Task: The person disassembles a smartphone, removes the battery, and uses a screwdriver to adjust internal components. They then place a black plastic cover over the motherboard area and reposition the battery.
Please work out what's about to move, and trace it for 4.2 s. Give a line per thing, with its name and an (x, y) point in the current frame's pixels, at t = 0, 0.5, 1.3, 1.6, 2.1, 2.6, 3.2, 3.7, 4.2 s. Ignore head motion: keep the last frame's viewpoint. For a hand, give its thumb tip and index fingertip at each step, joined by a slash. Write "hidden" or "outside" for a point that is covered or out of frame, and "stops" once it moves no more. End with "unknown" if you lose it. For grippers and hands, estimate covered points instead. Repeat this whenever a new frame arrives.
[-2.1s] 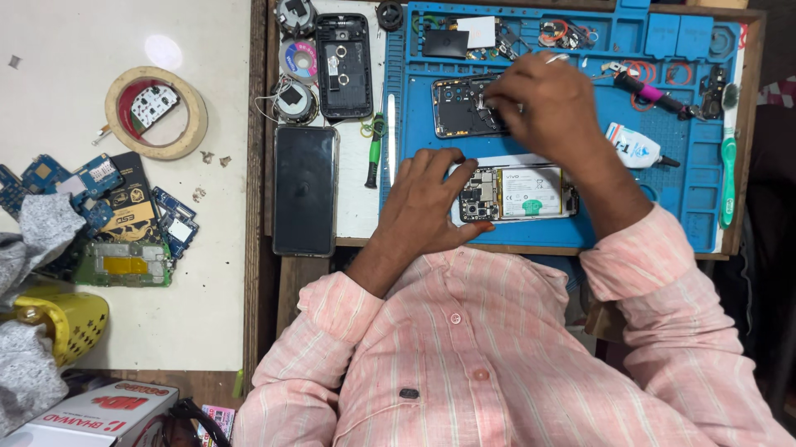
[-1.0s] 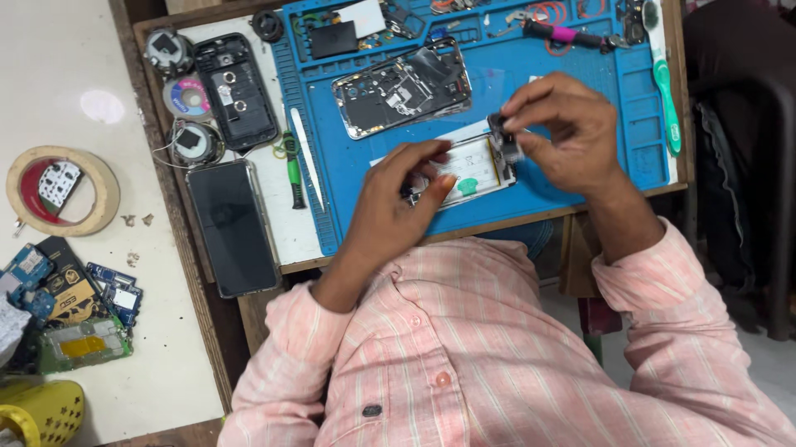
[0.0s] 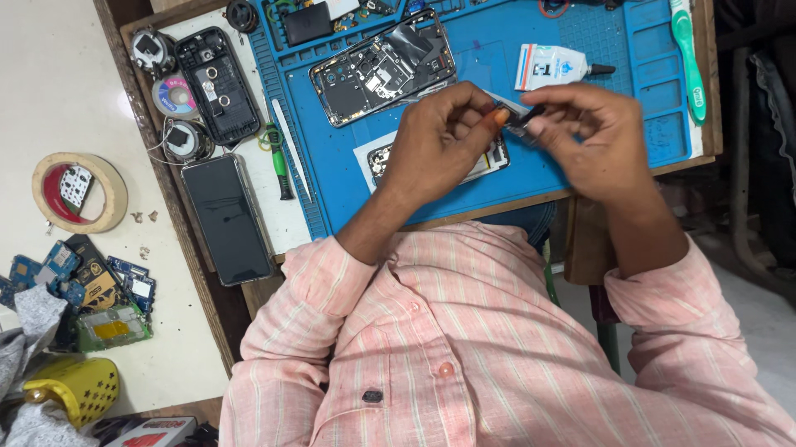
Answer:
small black speaker module: (522, 120) (499, 138) (493, 146) (492, 146) (492, 138) (492, 139) (493, 139) (488, 136) (486, 133)
left hand: (501, 119)/(494, 121) (466, 174)/(454, 144) (473, 195)/(460, 132) (473, 193)/(457, 125) (473, 185)/(482, 125) (471, 183)/(484, 125) (473, 183)/(483, 123) (475, 183)/(476, 122) (470, 179)/(469, 121)
right hand: (527, 127)/(529, 100) (502, 120)/(488, 108) (487, 131)/(483, 113) (482, 132)/(480, 114) (493, 148)/(500, 128) (502, 174)/(506, 153) (501, 172)/(506, 156) (494, 172)/(493, 156) (492, 177)/(496, 145)

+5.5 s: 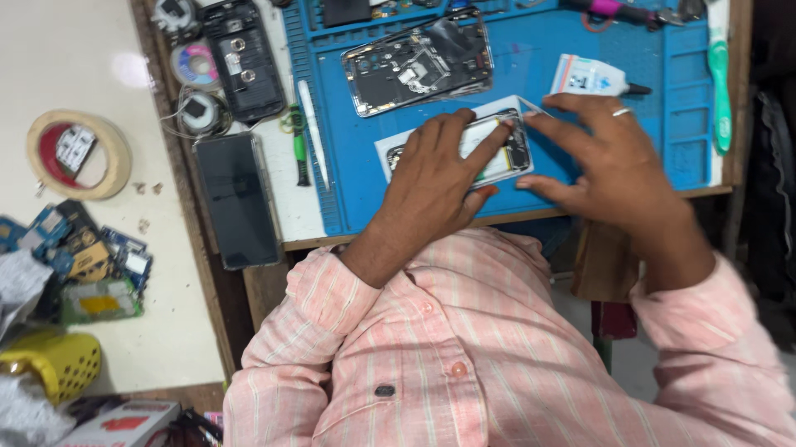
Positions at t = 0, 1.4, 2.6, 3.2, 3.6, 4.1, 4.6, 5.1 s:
black plastic motherboard cover: (430, 63) hidden (430, 104) (417, 168) stops
left hand: (491, 191)/(506, 123) (412, 218)/(382, 139) (407, 221)/(375, 140) (410, 222)/(374, 144) (410, 217)/(377, 150) (407, 208)/(380, 150) (411, 213)/(383, 149) (409, 207)/(385, 154)

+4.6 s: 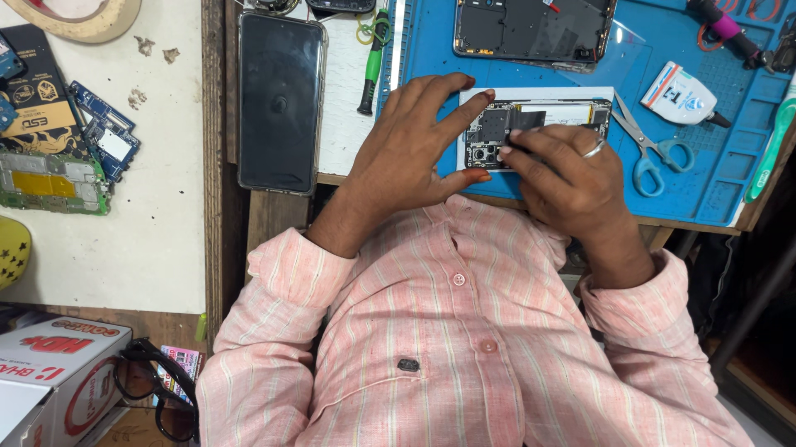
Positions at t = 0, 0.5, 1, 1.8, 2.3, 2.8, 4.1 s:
left hand: (489, 178)/(487, 98) (488, 171)/(484, 105) (485, 169)/(487, 111) (482, 148)/(487, 114) (481, 147)/(485, 113) (484, 148)/(488, 116) (487, 159)/(486, 105)
right hand: (524, 166)/(507, 149) (518, 167)/(515, 149) (515, 168)/(517, 155) (512, 169)/(514, 159) (514, 159)/(505, 145) (506, 152)/(495, 135) (511, 157)/(520, 124)

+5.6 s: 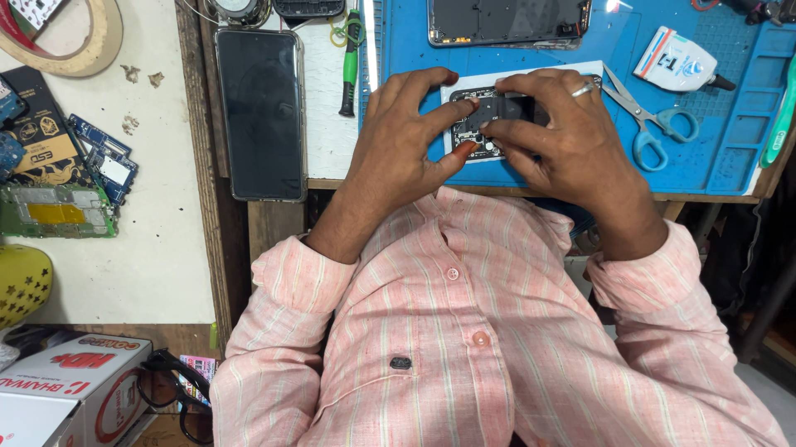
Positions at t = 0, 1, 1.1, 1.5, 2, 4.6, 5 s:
left hand: (471, 152)/(471, 107) (473, 152)/(470, 107) (473, 152)/(470, 107) (473, 151)/(470, 106) (470, 152)/(467, 107) (485, 154)/(491, 106) (476, 153)/(482, 107)
right hand: (505, 145)/(489, 131) (501, 141)/(481, 126) (500, 142)/(480, 126) (497, 145)/(476, 126) (503, 118)/(478, 97) unknown

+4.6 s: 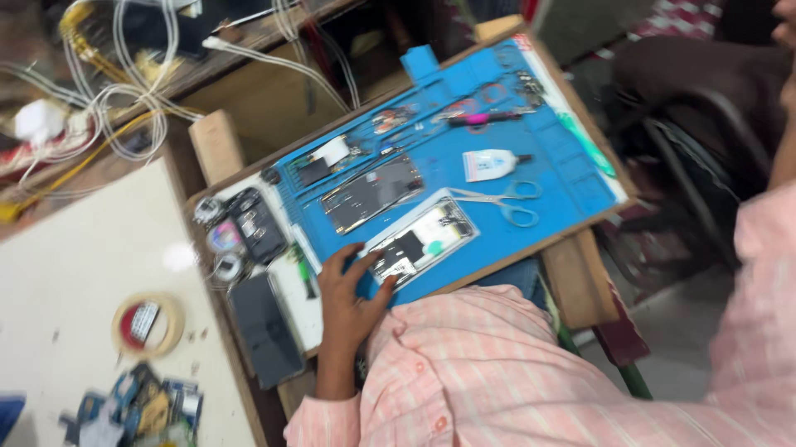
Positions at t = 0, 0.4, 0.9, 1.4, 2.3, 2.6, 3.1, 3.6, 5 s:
yellow and black screwdriver: hidden hidden hidden hidden hidden hidden hidden (479, 194) (381, 238)

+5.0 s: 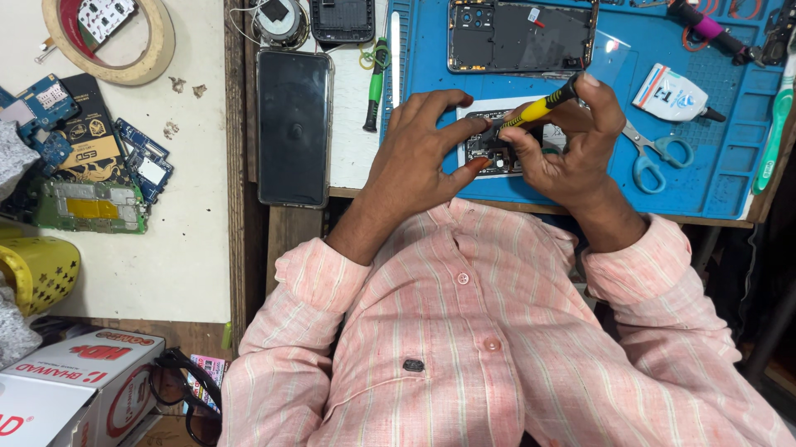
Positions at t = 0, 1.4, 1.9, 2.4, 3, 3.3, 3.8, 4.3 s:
yellow and black screwdriver: (535, 110) (526, 128) (542, 122) (576, 100) (568, 106) (569, 108) (565, 111) (555, 129)
left hand: (486, 165)/(484, 124) (484, 165)/(484, 122) (483, 163)/(483, 123) (482, 158)/(484, 125) (481, 154)/(476, 140) stops
right hand: (506, 130)/(583, 83) (490, 143)/(550, 117) (508, 139)/(586, 104) (537, 120)/(647, 69) (525, 126)/(632, 77) (526, 127)/(634, 80) (524, 130)/(628, 81) (512, 140)/(607, 110)

